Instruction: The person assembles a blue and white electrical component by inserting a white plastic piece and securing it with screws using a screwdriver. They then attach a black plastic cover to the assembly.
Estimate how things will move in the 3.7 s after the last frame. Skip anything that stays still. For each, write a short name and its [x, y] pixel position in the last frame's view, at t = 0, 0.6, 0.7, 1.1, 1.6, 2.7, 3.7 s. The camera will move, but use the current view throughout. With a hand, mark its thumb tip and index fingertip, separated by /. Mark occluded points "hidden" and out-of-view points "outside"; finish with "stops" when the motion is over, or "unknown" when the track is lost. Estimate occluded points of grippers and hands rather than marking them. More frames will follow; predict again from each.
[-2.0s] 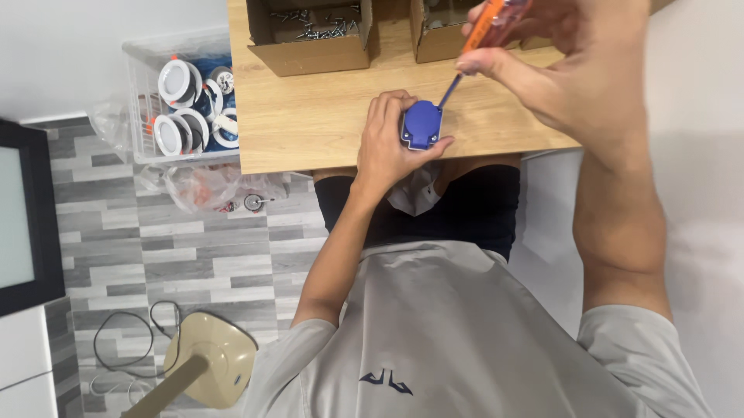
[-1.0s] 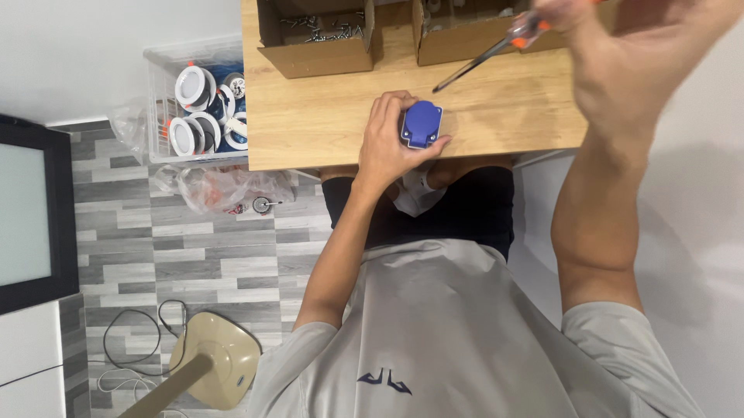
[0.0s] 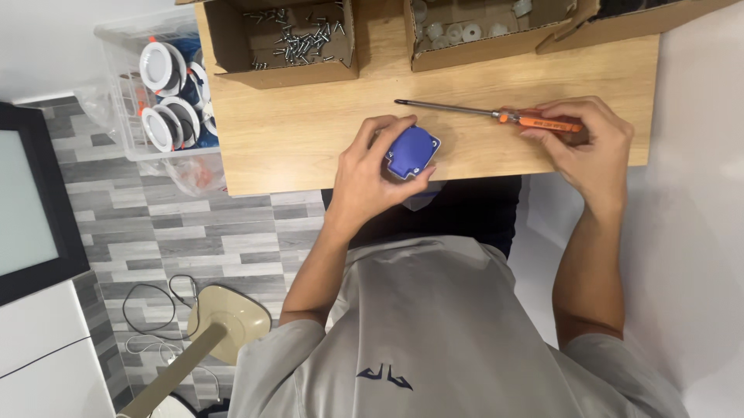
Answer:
assembled blue and white socket: [412, 152] [434, 155] [438, 157] [440, 163] [438, 159] [434, 161] [410, 174]
left hand: [435, 169]/[412, 120] [427, 182]/[437, 155] [432, 182]/[445, 171] [431, 222]/[408, 117] [429, 191]/[436, 171] [427, 202]/[416, 145] [427, 210]/[409, 129]
right hand: [521, 129]/[545, 117] [490, 157]/[507, 116] [477, 182]/[479, 112] [446, 186]/[465, 126] [455, 189]/[462, 121] [441, 193]/[454, 144] [426, 206]/[423, 179]

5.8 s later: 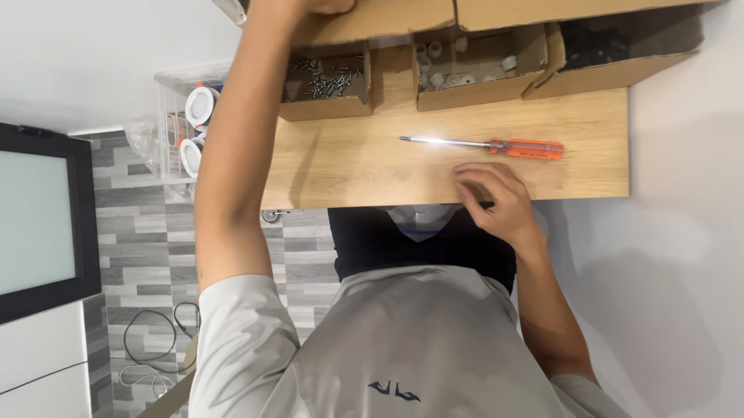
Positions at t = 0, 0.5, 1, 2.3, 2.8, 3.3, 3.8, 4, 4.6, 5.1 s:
blue socket cover with black core: hidden hidden hidden [420, 187] [426, 184] [425, 182] [424, 174] [425, 172] [428, 176] [430, 178]
black square gasket: hidden hidden hidden hidden hidden hidden [459, 156] [436, 165] [430, 172] [430, 174]

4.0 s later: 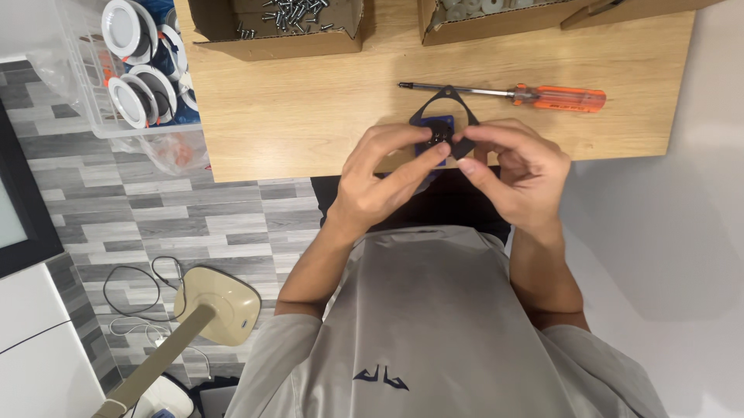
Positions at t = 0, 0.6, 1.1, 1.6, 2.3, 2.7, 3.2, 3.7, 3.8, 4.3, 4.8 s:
blue socket cover with black core: [436, 137] [437, 137] [436, 137] [436, 136] [437, 137] [438, 140] [436, 142] [433, 144] [436, 145] [449, 153] [454, 153]
black square gasket: [445, 120] [439, 132] [436, 131] [436, 133] [437, 135] [438, 138] [436, 142] [433, 145] [436, 147] [448, 157] [455, 160]
left hand: [438, 150]/[447, 147] [426, 144]/[434, 142] [423, 140]/[434, 138] [422, 142]/[432, 139] [425, 147]/[430, 143] [417, 149]/[422, 155] [441, 170]/[421, 160] [444, 168]/[416, 147] [444, 169]/[419, 146] [458, 172]/[445, 153] [435, 149]/[439, 135]
right hand: [456, 161]/[468, 127] [461, 138]/[457, 133] [457, 137]/[451, 134] [453, 138]/[447, 134] [450, 143]/[447, 138] [455, 145]/[449, 150] [457, 150]/[452, 153] [452, 158]/[449, 156] [461, 143]/[456, 136] [465, 138]/[465, 132] [472, 146]/[475, 143]

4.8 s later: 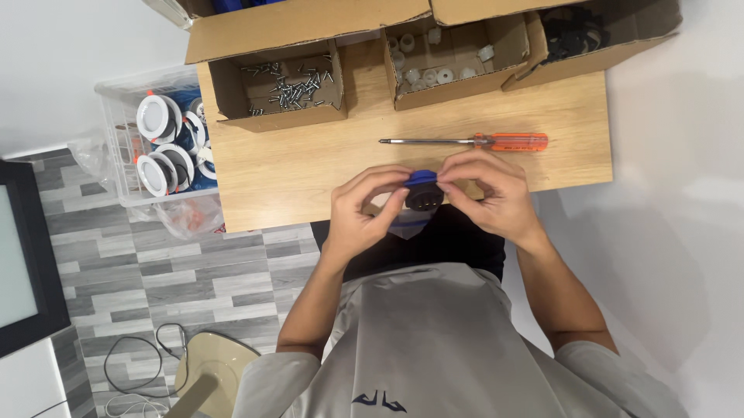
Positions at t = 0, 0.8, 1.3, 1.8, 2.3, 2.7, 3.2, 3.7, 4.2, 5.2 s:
blue socket cover with black core: [423, 189] [388, 175] [366, 181] [353, 180] [352, 184] [365, 195] [396, 187] [405, 188] stops
black square gasket: [424, 195] [389, 177] [368, 180] [354, 179] [355, 182] [370, 193] hidden hidden hidden hidden
white plastic socket housing: hidden hidden hidden [525, 37] [409, 191] [406, 187] [412, 188] [407, 189] stops
left hand: [407, 187]/[409, 176] [397, 201]/[380, 154] [384, 210]/[354, 154] [363, 204]/[335, 157] [347, 201]/[333, 153] [390, 223]/[359, 169] [412, 207]/[393, 163] [418, 207]/[406, 168] [418, 208]/[407, 169] [421, 210]/[408, 174]
right hand: [437, 183]/[438, 180] [419, 110]/[418, 106] unknown

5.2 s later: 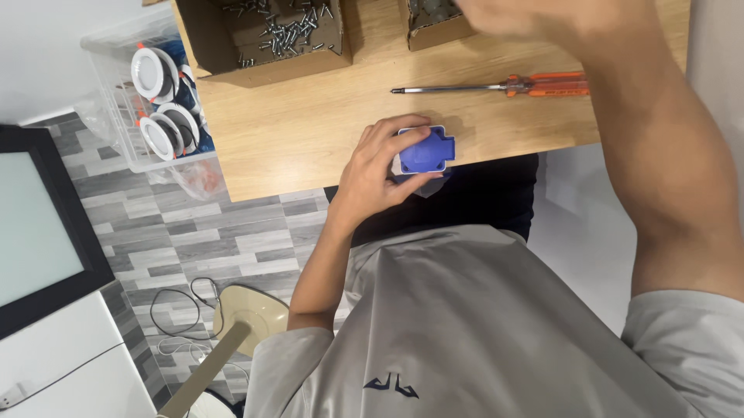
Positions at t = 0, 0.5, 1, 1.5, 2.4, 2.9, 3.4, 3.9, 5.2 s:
blue socket cover with black core: [425, 150] [430, 148] [429, 151] [427, 160] [423, 180] [427, 192] [427, 191] [415, 183] [412, 187]
white plastic socket housing: [423, 153] [428, 152] [427, 154] [429, 153] [431, 165] [432, 165] [432, 163] [426, 172] [417, 203]
small white threaded plug: hidden hidden [501, 20] [503, 141] [459, 171] [463, 175] [462, 173] [454, 177] [450, 199]
left hand: [442, 175]/[427, 132] [446, 172]/[437, 125] [445, 174]/[430, 133] [445, 175]/[430, 138] [441, 192]/[425, 158] [437, 198]/[433, 178] [438, 196]/[437, 183] [437, 199]/[417, 161] [429, 221]/[410, 162]

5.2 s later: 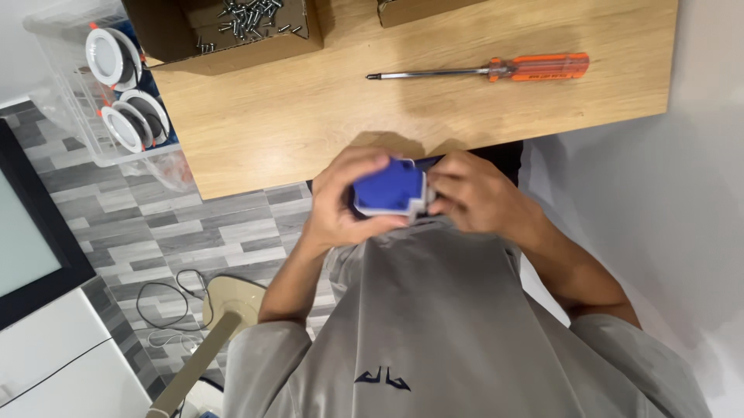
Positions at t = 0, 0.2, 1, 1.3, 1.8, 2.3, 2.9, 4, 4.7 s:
blue socket cover with black core: [388, 186] [376, 158] [378, 168] [384, 166] [345, 133] [319, 145] [356, 132] [373, 122] [360, 112]
white plastic socket housing: [394, 203] [382, 191] [389, 200] [391, 202] [343, 171] [330, 178] [361, 167] [374, 155] [369, 144]
small white threaded plug: [430, 195] [418, 187] [429, 188] [412, 184] [386, 178] [363, 173] [396, 165] hidden [415, 159]
left hand: [407, 221]/[385, 160] [372, 182]/[364, 136] [389, 202]/[365, 147] [379, 190]/[372, 146] [327, 144]/[363, 145] [311, 163]/[305, 130] [356, 151]/[346, 109] [368, 138]/[363, 102] [360, 131]/[346, 93]
right hand: [426, 204]/[428, 179] [414, 213]/[417, 175] [445, 204]/[426, 180] [421, 185]/[439, 194] [356, 202]/[370, 173] [360, 176]/[348, 160] [394, 172]/[386, 155] [416, 153]/[402, 156] [408, 166]/[414, 150]

